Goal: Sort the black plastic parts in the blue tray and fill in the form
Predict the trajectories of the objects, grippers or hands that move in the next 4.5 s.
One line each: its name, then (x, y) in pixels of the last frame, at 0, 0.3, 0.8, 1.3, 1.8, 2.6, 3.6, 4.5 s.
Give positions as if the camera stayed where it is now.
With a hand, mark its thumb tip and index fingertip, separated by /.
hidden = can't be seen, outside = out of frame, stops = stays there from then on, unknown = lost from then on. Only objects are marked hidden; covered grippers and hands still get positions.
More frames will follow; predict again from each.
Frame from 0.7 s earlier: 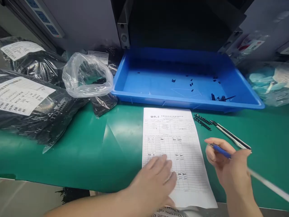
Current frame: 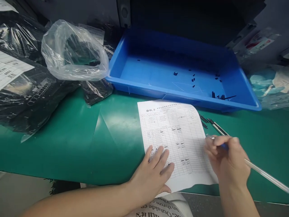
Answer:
clear ballpoint pen with blue cap: (254, 167) (222, 149) (201, 136) (178, 142) (168, 140) (168, 139) (169, 139) (174, 136)
white printed paper form: (175, 145) (174, 146) (166, 126) (161, 124) (157, 117) stops
left hand: (173, 192)/(173, 164) (162, 180)/(167, 172) (157, 188)/(154, 160) (158, 186)/(159, 166) (161, 185)/(155, 167) (159, 177)/(156, 167) (158, 176)/(155, 168) (156, 175)/(153, 169)
right hand: (232, 136)/(216, 144) (194, 125)/(203, 124) (191, 112)/(205, 113) (141, 133)/(151, 144) (143, 133)/(148, 144) (144, 134)/(148, 144) (145, 134)/(149, 143) (148, 132)/(153, 141)

